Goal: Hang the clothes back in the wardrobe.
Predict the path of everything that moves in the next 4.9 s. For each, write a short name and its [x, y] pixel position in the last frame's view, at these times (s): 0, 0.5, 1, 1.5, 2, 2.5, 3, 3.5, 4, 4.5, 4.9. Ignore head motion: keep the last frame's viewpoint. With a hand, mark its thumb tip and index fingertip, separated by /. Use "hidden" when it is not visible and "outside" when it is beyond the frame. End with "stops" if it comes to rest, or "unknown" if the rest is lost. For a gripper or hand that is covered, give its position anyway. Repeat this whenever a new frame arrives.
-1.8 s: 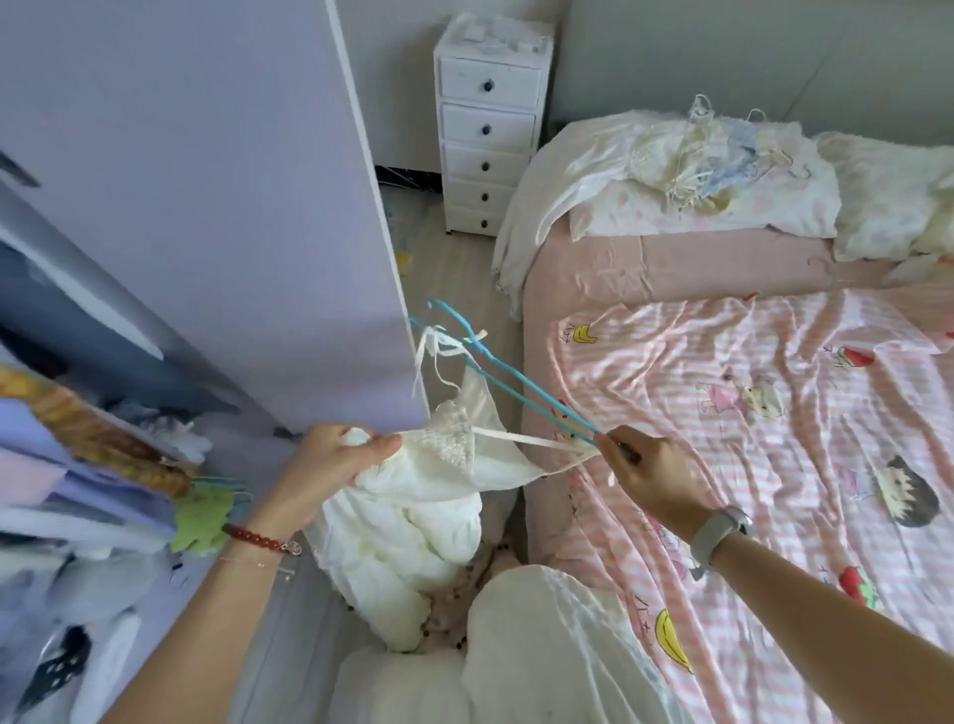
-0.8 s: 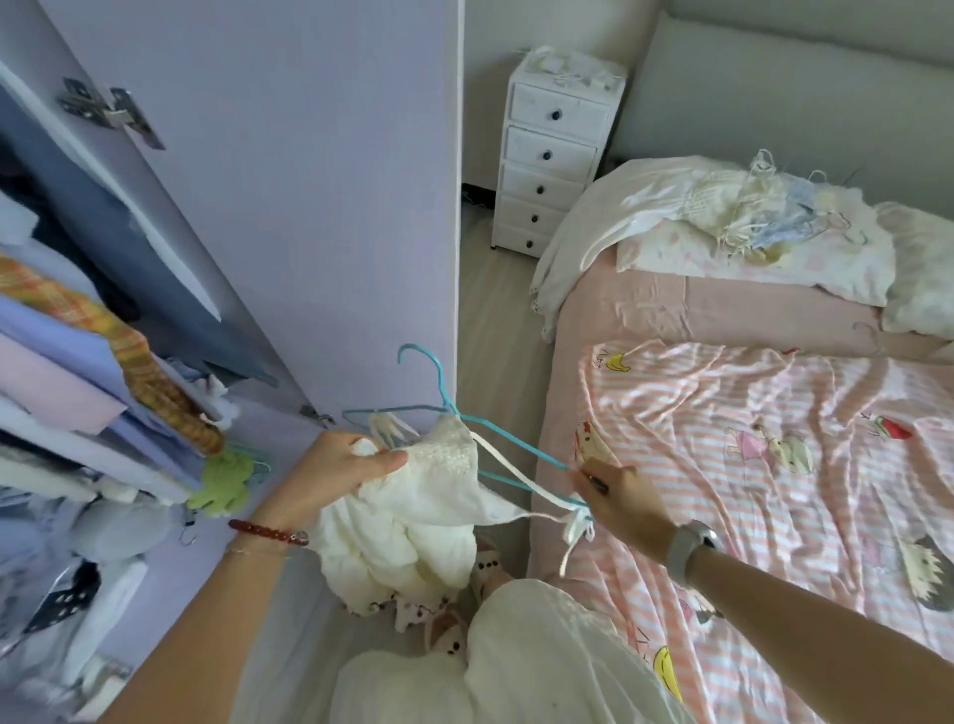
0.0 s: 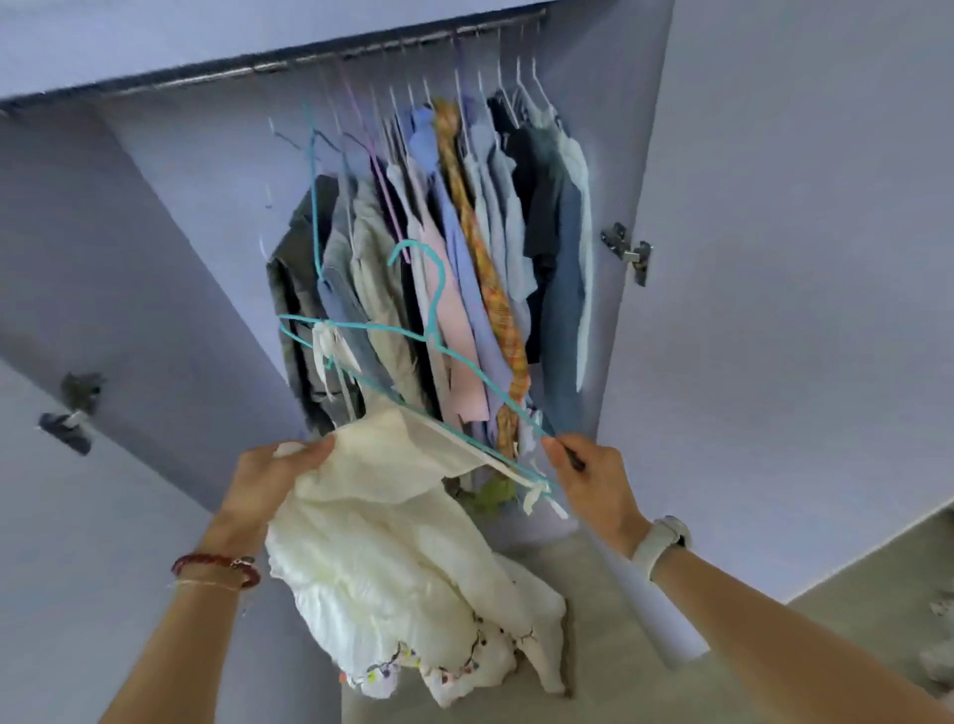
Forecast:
white pom-pom dress on teal hanger: [395, 537] [277, 485] [253, 411] [257, 347] [313, 392] [325, 464] stops
left hand: [336, 436]/[326, 455] [117, 358]/[119, 385] [77, 266]/[92, 285] [97, 143]/[98, 147] [236, 273]/[221, 264] [209, 278]/[191, 253] [522, 437]/[523, 401] outside outside outside outside
right hand: [548, 442]/[552, 469] [323, 343]/[333, 378] [237, 250]/[213, 252] [240, 199]/[231, 202] [252, 222]/[253, 226] [261, 249]/[258, 218] [605, 492]/[609, 456] outside outside outside outside

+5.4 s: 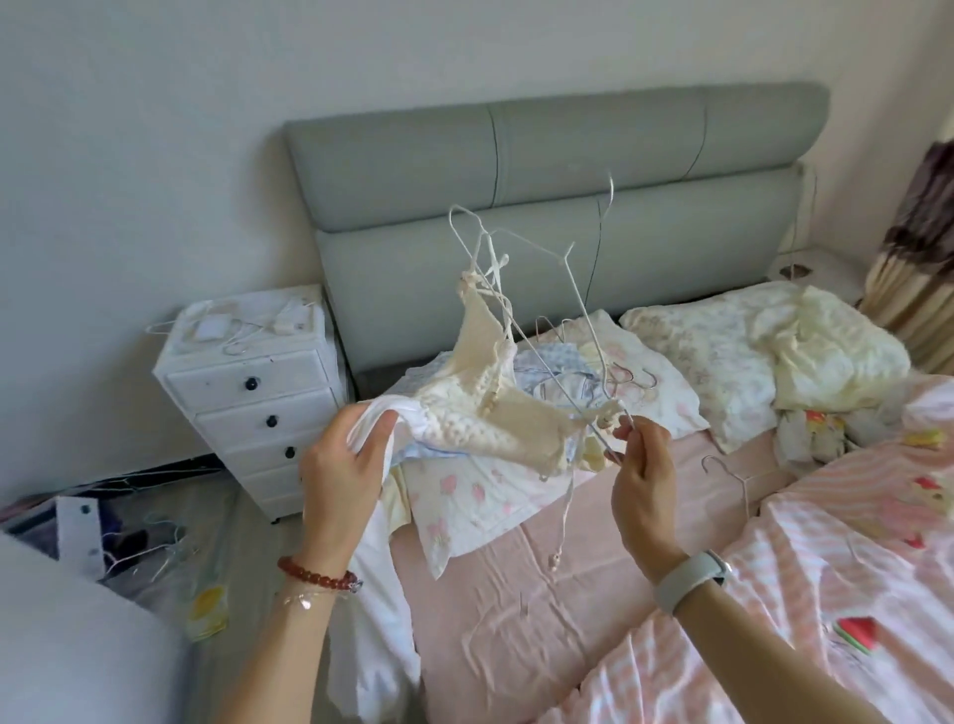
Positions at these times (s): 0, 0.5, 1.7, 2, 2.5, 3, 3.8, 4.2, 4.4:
white crochet-top dress on wire hanger: [432, 421] outside hidden hidden hidden hidden hidden hidden hidden
left hand: [384, 412]/[384, 412] outside unknown
right hand: [635, 432]/[611, 427] outside unknown

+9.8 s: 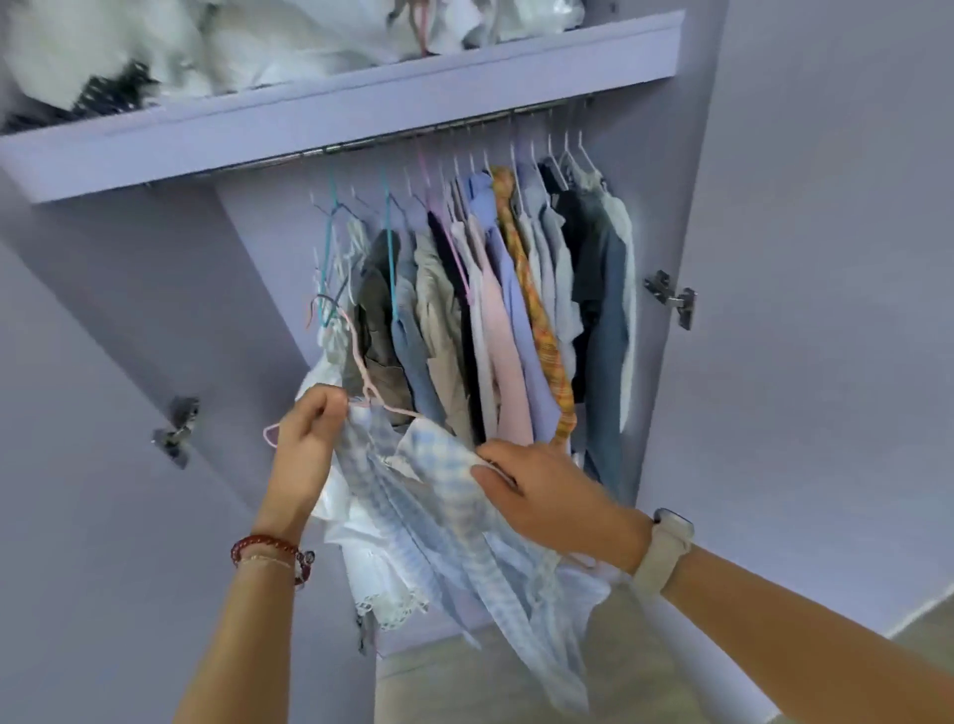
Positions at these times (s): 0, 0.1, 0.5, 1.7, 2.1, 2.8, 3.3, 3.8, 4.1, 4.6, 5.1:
blue gingham dress on pink hanger: [462, 537] [410, 509] [283, 439] [278, 361] [288, 375] [300, 383] stops
left hand: [343, 394]/[351, 417] [271, 369]/[284, 386] [148, 300]/[121, 282] [125, 184]/[66, 135] [127, 185]/[70, 137] [173, 236]/[132, 194] [499, 453]/[505, 415] outside outside outside outside
right hand: [471, 458]/[490, 476] [394, 420]/[415, 440] [239, 320]/[246, 339] [249, 232]/[261, 247] [280, 234]/[292, 241] [280, 257]/[285, 230] [580, 459]/[592, 442] outside outside outside outside

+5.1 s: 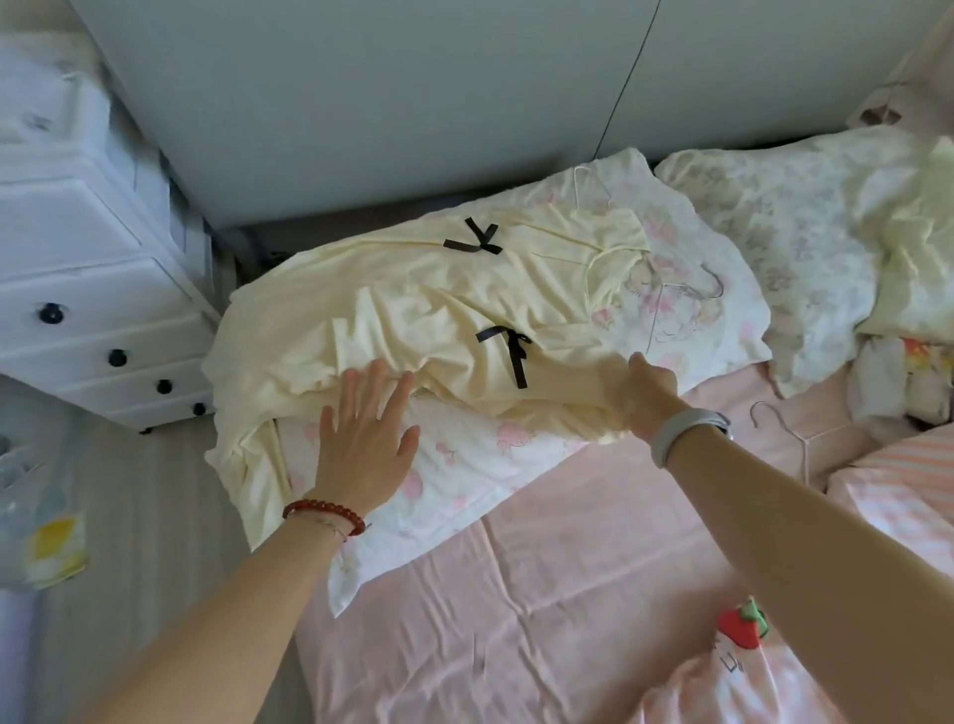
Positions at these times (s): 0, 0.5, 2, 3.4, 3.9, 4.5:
pale yellow black-bow dress on hanger: [432, 321] [438, 379] hidden hidden hidden hidden
left hand: [412, 420]/[405, 365] [391, 290]/[327, 151] unknown
right hand: [628, 360]/[629, 374] [626, 405]/[631, 439] unknown

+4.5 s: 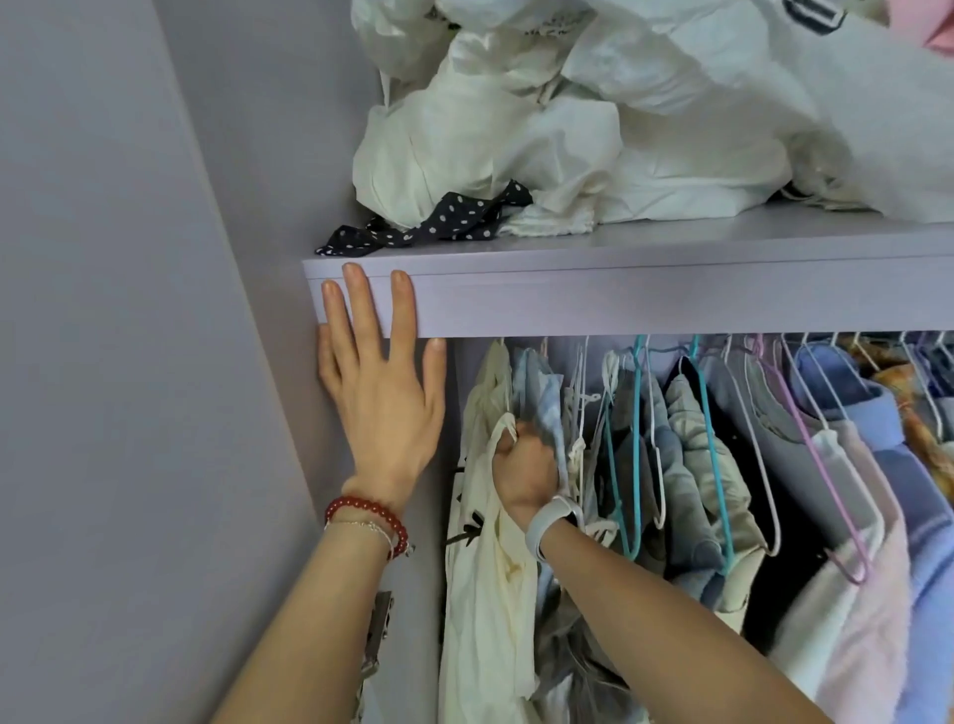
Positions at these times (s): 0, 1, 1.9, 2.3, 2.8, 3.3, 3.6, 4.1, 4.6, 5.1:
white pom-pom dress on teal hanger: [604, 478] [604, 478] [595, 547] [556, 560] [519, 553] [559, 501] stops
white crochet-top dress on wire hanger: [575, 470] [575, 470] [575, 470] [575, 470] [488, 565] [552, 527] stops
blue gingham dress on pink hanger: [540, 403] [540, 403] [480, 473] [470, 451] [453, 470] [479, 460] stops
pale yellow black-bow dress on hanger: [489, 567] [533, 605] [481, 644] [458, 618] [454, 612] [464, 581] stops
bunch of trousers and skirts on hangers: [678, 522] [678, 522] [678, 522] [678, 522] [678, 522] [678, 522] [713, 556] [717, 559] [700, 574] [669, 577]
left hand: [430, 331]/[390, 270] [601, 428]/[536, 378] [457, 429]/[448, 409] [444, 419]/[444, 431] [439, 407]/[440, 401] [640, 428]/[607, 393] [662, 467]/[651, 419] [663, 447]/[671, 437] [642, 446]/[658, 434] [633, 449]/[633, 434]
right hand: [515, 429]/[517, 433] [775, 486]/[756, 449] [688, 456]/[690, 413] [555, 438]/[549, 419] [470, 446]/[470, 412] [759, 454]/[765, 412] [828, 509]/[821, 460] [782, 478]/[808, 419] [710, 499]/[709, 436] [664, 480]/[658, 433]

